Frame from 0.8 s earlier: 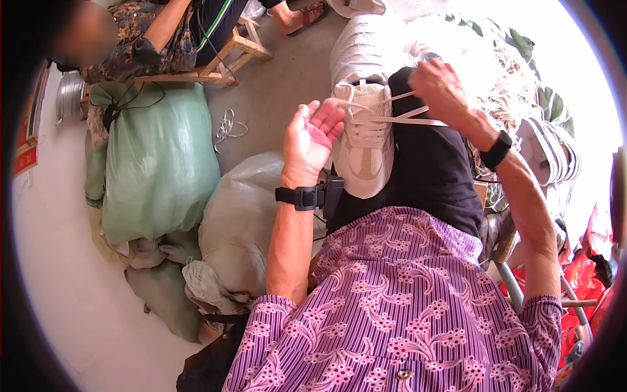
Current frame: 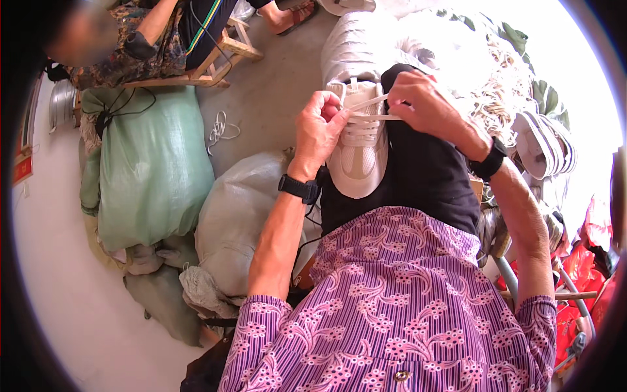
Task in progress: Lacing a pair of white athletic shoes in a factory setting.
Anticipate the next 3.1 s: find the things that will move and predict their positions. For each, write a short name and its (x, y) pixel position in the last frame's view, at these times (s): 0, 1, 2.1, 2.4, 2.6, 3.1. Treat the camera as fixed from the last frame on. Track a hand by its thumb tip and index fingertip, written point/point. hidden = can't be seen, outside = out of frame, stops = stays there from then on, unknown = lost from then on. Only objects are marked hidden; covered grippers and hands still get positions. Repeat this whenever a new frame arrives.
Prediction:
flat white shoelace: (365, 110) (379, 113) (393, 105) (396, 103) (375, 97) (365, 118)
left hand: (348, 108)/(342, 106) (369, 112)/(373, 113) (395, 109)/(391, 117) (362, 84)/(359, 85) (349, 78)/(342, 72) (353, 81)/(347, 82)

